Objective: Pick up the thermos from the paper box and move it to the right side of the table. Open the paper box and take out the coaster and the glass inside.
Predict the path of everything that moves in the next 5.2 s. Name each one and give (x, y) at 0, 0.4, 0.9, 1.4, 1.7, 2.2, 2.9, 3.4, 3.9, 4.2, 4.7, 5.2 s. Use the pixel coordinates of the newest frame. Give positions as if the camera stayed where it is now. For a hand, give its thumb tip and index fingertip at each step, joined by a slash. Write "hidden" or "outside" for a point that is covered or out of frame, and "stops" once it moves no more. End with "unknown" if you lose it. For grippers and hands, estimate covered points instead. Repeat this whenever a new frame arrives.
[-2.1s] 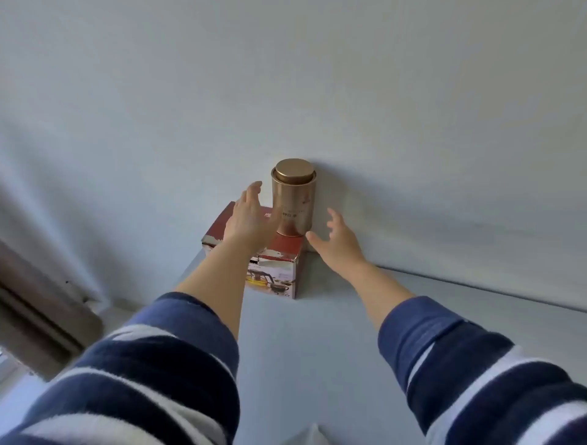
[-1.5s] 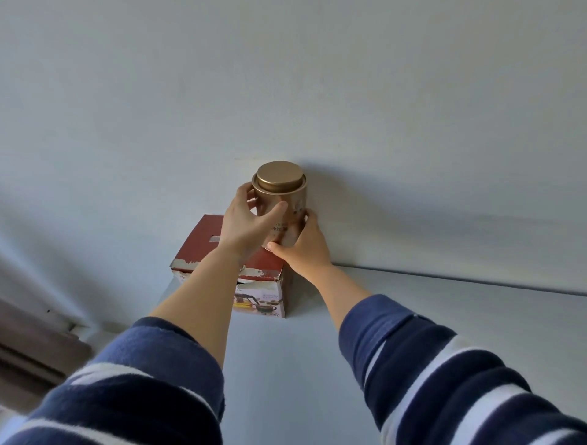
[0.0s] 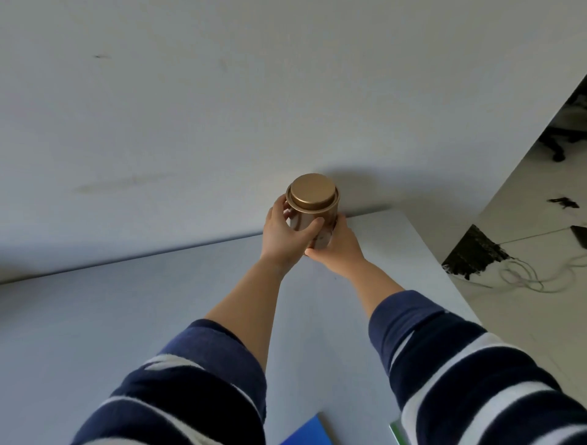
left hand: (320, 219)/(294, 194) (318, 224)/(279, 193) (160, 303)/(155, 256) outside outside outside outside outside outside outside outside outside
right hand: (302, 249)/(324, 220) (300, 254)/(337, 208) (219, 311)/(243, 259) outside outside outside outside outside outside outside outside outside

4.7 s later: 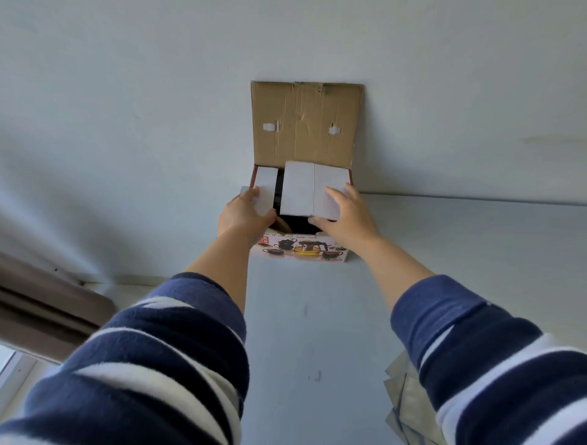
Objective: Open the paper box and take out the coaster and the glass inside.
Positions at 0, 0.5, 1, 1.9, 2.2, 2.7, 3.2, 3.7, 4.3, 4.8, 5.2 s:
round wooden coaster stack: hidden (328, 189) (328, 189) (333, 182) (406, 191) (514, 217) (518, 208) (523, 210) stops
left hand: (272, 207)/(254, 185) (223, 205)/(215, 207) (297, 208)/(243, 189) (303, 234)/(245, 189) (336, 199)/(313, 170) (467, 261)/(452, 240) (469, 262)/(450, 245) (443, 244)/(445, 219) (248, 213)/(245, 189) (246, 216)/(243, 198) (247, 215)/(243, 198)
right hand: (308, 215)/(328, 184) (372, 219)/(372, 225) (347, 193)/(343, 185) (319, 200)/(336, 168) (393, 208)/(409, 180) (502, 226)/(517, 209) (503, 218)/(524, 202) (484, 229)/(486, 205) (296, 207)/(286, 198) (271, 212)/(271, 207) (277, 209)/(274, 204)

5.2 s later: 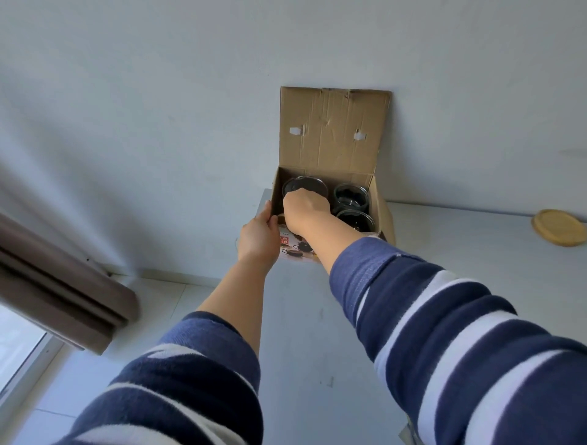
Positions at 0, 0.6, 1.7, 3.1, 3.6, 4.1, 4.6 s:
round wooden coaster stack: (283, 219) (292, 215) (390, 191) (490, 219) stops
left hand: (269, 214)/(266, 197) (269, 213)/(265, 196) (379, 193)/(366, 184) (474, 270)/(462, 249) (474, 269)/(462, 249) (472, 268)/(463, 248) (466, 267)/(462, 245)
right hand: (299, 209)/(296, 204) (291, 221)/(289, 210) (404, 186)/(399, 183) (473, 229)/(488, 220) (475, 225)/(494, 219) (480, 234)/(494, 222) (504, 245)/(513, 227)

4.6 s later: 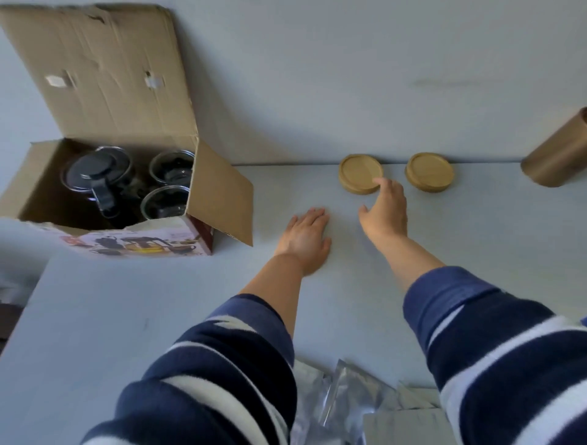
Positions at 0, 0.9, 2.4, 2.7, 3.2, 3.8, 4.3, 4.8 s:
glass cup with black handle: (166, 204) (152, 204) (357, 218) (386, 237) (394, 248) stops
left hand: (325, 234)/(325, 208) (112, 197)/(88, 163) (307, 234)/(294, 199) (318, 272)/(302, 241) (319, 271)/(302, 242) (215, 186)/(219, 144) (100, 201)/(82, 167) (99, 202)/(80, 167)
right hand: (366, 202)/(376, 180) (127, 226)/(177, 196) (332, 225)/(372, 199) (364, 244)/(401, 220) (370, 259)/(410, 233) (296, 216)/(303, 189) (156, 206)/(167, 207) (166, 221)/(182, 200)

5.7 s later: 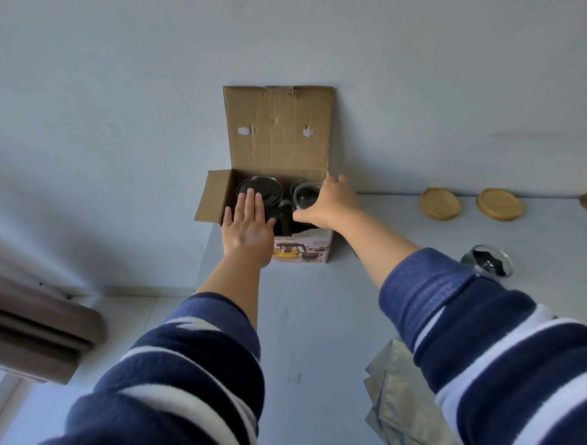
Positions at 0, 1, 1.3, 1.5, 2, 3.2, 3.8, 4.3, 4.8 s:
glass cup with black handle: (308, 197) (498, 289) (501, 307) (500, 307) (497, 311) stops
glass cup with black handle: (306, 194) (306, 194) (306, 194) (306, 194) (306, 194) (304, 193) (311, 184) (369, 188) (511, 221)
left hand: (269, 216)/(254, 190) (431, 302)/(410, 270) (432, 311)/(407, 276) (432, 311)/(408, 277) (429, 312)/(409, 274) (272, 205)/(258, 185) (274, 206)/(259, 185) (283, 201)/(266, 181) (440, 261)/(420, 238)
right hand: (293, 214)/(325, 184) (496, 307)/(514, 268) (505, 328)/(514, 285) (507, 329)/(516, 285) (519, 295)/(524, 259) (296, 213)/(319, 183) (299, 201)/(321, 165) (357, 202)/(387, 171) (504, 233)/(539, 208)

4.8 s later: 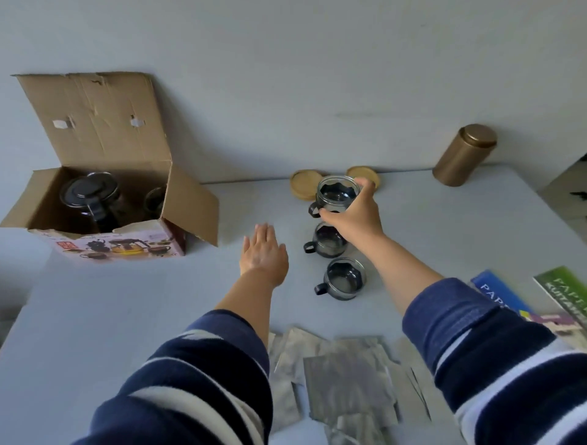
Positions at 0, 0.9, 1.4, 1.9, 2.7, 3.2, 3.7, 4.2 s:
glass cup with black handle: (337, 196) (380, 232) stops
glass cup with black handle: (156, 201) (156, 201) (156, 201) (156, 201) (156, 201) (153, 201) (136, 174) (237, 196)
left hand: (279, 240)/(267, 221) (302, 272)/(283, 248) (302, 272)/(283, 246) (187, 218)/(197, 201) (83, 218)/(76, 190) (83, 216)/(77, 189) (84, 218)/(74, 187) (167, 215)/(167, 181)
right hand: (321, 208)/(353, 181) (367, 242)/(397, 224) (389, 241)/(407, 214) (265, 211)/(270, 187) (153, 210)/(160, 203) (159, 201)/(167, 176) (119, 197)/(149, 153) (209, 200)/(247, 180)

